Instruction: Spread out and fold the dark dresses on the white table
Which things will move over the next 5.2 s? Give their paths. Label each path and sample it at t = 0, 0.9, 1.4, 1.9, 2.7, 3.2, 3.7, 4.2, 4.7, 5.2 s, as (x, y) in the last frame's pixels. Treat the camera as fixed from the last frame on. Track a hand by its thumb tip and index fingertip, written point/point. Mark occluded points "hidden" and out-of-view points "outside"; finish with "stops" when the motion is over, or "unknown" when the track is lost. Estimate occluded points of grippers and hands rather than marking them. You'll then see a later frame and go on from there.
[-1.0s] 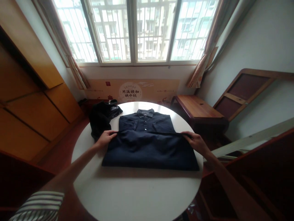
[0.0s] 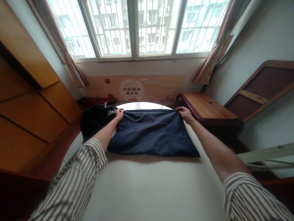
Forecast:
navy button-up dress: (153, 134) (151, 136) (152, 157) stops
left hand: (124, 110)/(124, 110) (110, 157)/(119, 153) (140, 155)/(144, 150) (130, 135)/(128, 128) (130, 130)/(134, 125) (131, 130)/(135, 125) (147, 130)/(150, 125) (154, 129)/(158, 123) (167, 135)/(168, 128) (167, 135)/(168, 128)
right hand: (176, 110)/(176, 108) (198, 155)/(186, 153) (160, 151)/(153, 144) unknown

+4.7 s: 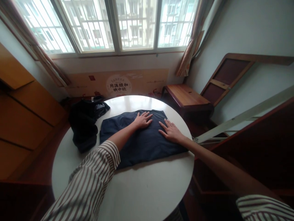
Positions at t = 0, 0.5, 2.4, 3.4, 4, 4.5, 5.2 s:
navy button-up dress: (140, 139) (140, 139) (142, 147) (143, 152) (145, 155) (159, 155) (166, 152)
left hand: (152, 120)/(153, 115) (152, 120)/(153, 115) (67, 98)/(73, 93) (113, 138)/(109, 130) (114, 147)/(114, 138) (154, 145)/(147, 128) (185, 148)/(180, 132)
right hand: (159, 131)/(160, 122) (157, 115)/(157, 111) unknown

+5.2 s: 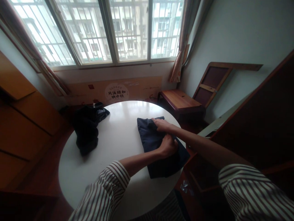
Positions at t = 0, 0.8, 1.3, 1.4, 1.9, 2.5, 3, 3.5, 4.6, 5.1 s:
navy button-up dress: (161, 147) (164, 144) (162, 145) (162, 144) (131, 132) (131, 132) (130, 133) (130, 133) (134, 136) (133, 136)
left hand: (177, 142)/(172, 130) (155, 135)/(158, 132) (144, 126)/(142, 128) (142, 126)/(141, 126) (117, 117)/(116, 116) (119, 156)/(126, 151) (130, 156)/(134, 143) (132, 164)/(136, 151) (117, 117)/(116, 117) (119, 117)/(116, 118)
right hand: (158, 131)/(151, 121) (170, 127)/(174, 123) (175, 142)/(176, 138) (175, 143)/(175, 136) (145, 134)/(146, 130) (148, 134)/(154, 137) (132, 125)/(133, 126) (111, 124)/(113, 119) (134, 112)/(137, 110) (132, 114)/(133, 112)

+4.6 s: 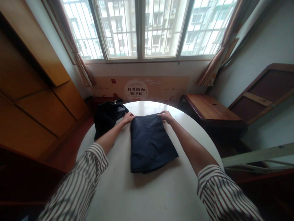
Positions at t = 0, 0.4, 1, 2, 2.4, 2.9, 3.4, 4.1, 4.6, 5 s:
navy button-up dress: (151, 143) (151, 144) (151, 135) (157, 155) (155, 154) (155, 155) (155, 155) (157, 155) stops
left hand: (136, 117)/(134, 117) (137, 118)/(134, 118) (137, 103)/(136, 104) (141, 150)/(141, 152) (150, 121)/(150, 121) (152, 120)/(153, 120) (152, 120)/(153, 121) (152, 121)/(153, 121) (175, 141)/(166, 143) (174, 148)/(171, 149)
right hand: (155, 116)/(159, 114) (153, 118)/(154, 116) (158, 111)/(159, 107) (181, 158)/(173, 154) (163, 126)/(164, 126) (166, 127)/(169, 122) (168, 144)/(170, 132) (137, 172)/(132, 155) (156, 188)/(151, 186) (174, 131)/(173, 137)

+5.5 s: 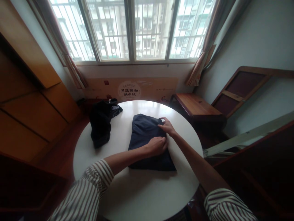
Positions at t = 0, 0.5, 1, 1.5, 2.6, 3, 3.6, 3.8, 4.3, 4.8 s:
navy button-up dress: (149, 143) (149, 144) (147, 144) (149, 144) (149, 143) (148, 143) (149, 144) (149, 144) (149, 142) (146, 137)
left hand: (168, 145)/(165, 145) (128, 169)/(134, 155) (129, 166)/(136, 159) (144, 169)/(143, 159) (166, 168)/(170, 160) (168, 169)/(171, 163) (136, 132)/(136, 128) (137, 136)/(134, 134) (137, 133)/(132, 124) (136, 127)/(129, 122)
right hand: (159, 125)/(160, 120) (153, 123)/(151, 118) (134, 115)/(135, 117) (147, 114)/(148, 115) (161, 123)/(161, 121) (153, 128)/(153, 123) (156, 135)/(164, 133) (157, 138)/(163, 136) (160, 136)/(167, 127) (157, 131)/(163, 120)

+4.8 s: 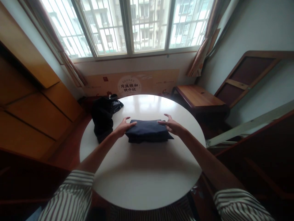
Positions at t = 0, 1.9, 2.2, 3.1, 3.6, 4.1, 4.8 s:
navy button-up dress: (148, 131) (148, 131) (150, 132) (150, 138) (151, 139) (151, 139) (147, 136)
left hand: (137, 122)/(131, 117) (137, 121)/(135, 117) (138, 127)/(136, 124) (143, 133)/(145, 131) (142, 129)/(140, 123) (137, 132)/(133, 133) (124, 146)/(135, 144)
right hand: (159, 124)/(164, 113) (161, 120)/(158, 118) (157, 124)/(157, 121) (167, 135)/(167, 135) (160, 134)/(163, 133) (157, 130)/(160, 128) (167, 146)/(159, 143)

